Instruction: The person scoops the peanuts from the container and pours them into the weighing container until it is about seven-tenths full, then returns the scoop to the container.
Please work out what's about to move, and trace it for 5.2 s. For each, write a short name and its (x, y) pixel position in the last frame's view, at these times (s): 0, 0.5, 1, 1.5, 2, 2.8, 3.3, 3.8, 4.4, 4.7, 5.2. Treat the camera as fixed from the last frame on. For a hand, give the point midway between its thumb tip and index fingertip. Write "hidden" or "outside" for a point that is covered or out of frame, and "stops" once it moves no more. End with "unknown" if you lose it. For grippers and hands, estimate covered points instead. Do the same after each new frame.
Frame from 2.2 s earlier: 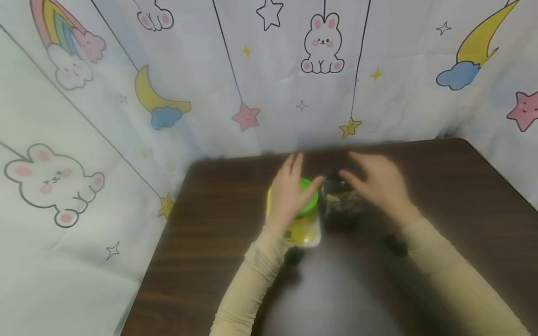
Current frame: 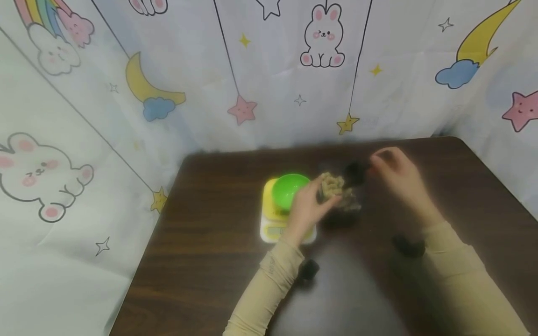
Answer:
black plastic scoop: (356, 172) (353, 180) stops
right hand: (376, 159) (356, 169) (365, 164) (371, 163) (372, 166) (372, 169) (372, 169) (379, 170) stops

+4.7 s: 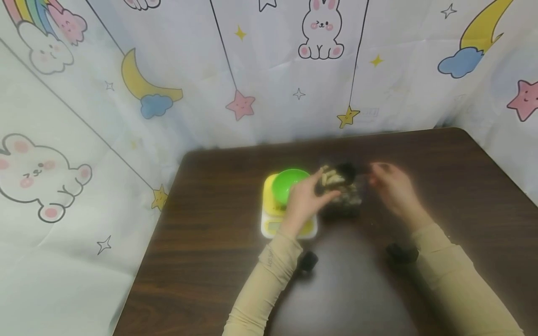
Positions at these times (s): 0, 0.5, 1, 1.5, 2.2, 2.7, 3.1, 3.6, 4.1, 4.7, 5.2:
black plastic scoop: (348, 172) (350, 172) (351, 171) (352, 171) (345, 155) (328, 155) (319, 160) (311, 169) (310, 172) (323, 160) (350, 155)
left hand: (334, 180) (334, 179) (334, 180) (332, 181) (316, 173) (294, 174) (292, 184) (293, 187) (293, 187) (305, 179) (328, 178)
right hand: (376, 167) (379, 167) (379, 169) (382, 170) (375, 153) (354, 151) (343, 153) (333, 155) (329, 158) (347, 145) (379, 141)

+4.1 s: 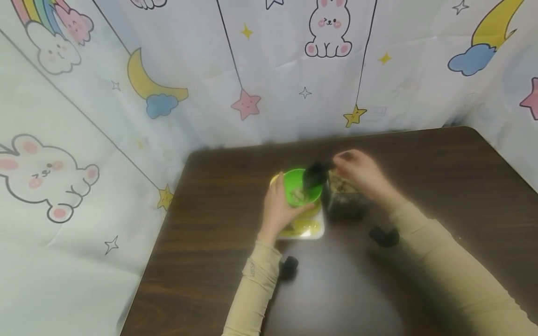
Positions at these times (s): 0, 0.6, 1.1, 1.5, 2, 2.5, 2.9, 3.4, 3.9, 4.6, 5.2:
black plastic scoop: (318, 172) (331, 160) (359, 155) (361, 164) (354, 172) (353, 174) (352, 174) (353, 175) (351, 172) (354, 175) (357, 170)
left hand: (300, 187) (312, 179) (336, 178) (342, 179) stops
right hand: (337, 158) (356, 145) (389, 141) (383, 149) (367, 162) (369, 163) (371, 166) (377, 162) (374, 165) (379, 163) (383, 164)

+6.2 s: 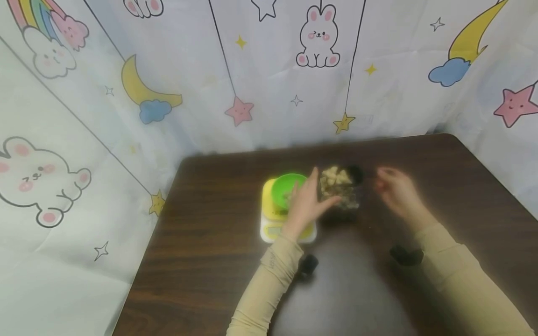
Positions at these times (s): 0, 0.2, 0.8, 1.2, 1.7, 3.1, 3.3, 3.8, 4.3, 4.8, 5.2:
black plastic scoop: (353, 175) (353, 175) (352, 164) (345, 159) (330, 160) (315, 170) (314, 171) (312, 173) (311, 174) (318, 166) (337, 156)
right hand: (381, 170) (382, 170) (381, 160) (373, 154) (357, 154) (336, 158) (335, 158) (331, 158) (331, 159) (343, 151) (366, 141)

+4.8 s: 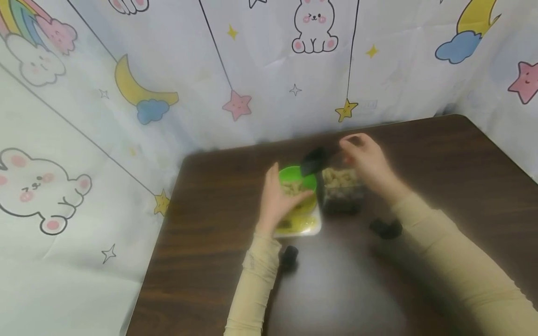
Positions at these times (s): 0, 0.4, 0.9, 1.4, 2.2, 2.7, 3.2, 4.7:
black plastic scoop: (318, 159) (337, 148) (350, 152) (349, 159) (344, 166) (347, 169) (345, 163) (341, 164)
left hand: (296, 176) (314, 169) (332, 171) stops
right hand: (343, 141) (367, 130) (377, 135) (368, 141) (361, 153) (364, 151) (369, 155) (368, 149)

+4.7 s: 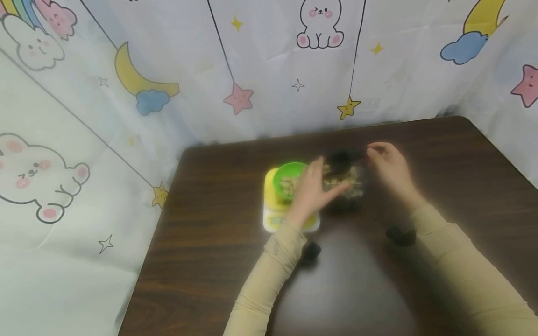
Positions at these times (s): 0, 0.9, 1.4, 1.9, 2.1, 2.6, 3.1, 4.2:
black plastic scoop: (343, 161) (348, 158) (349, 150) (335, 148) (329, 151) (319, 156) (315, 159) (345, 145)
left hand: (338, 169) (336, 169) (319, 162) (303, 160) (297, 161) (295, 175) (296, 179) (326, 167)
right hand: (371, 147) (379, 146) (381, 137) (367, 135) (358, 137) (347, 141) (339, 141) (375, 125)

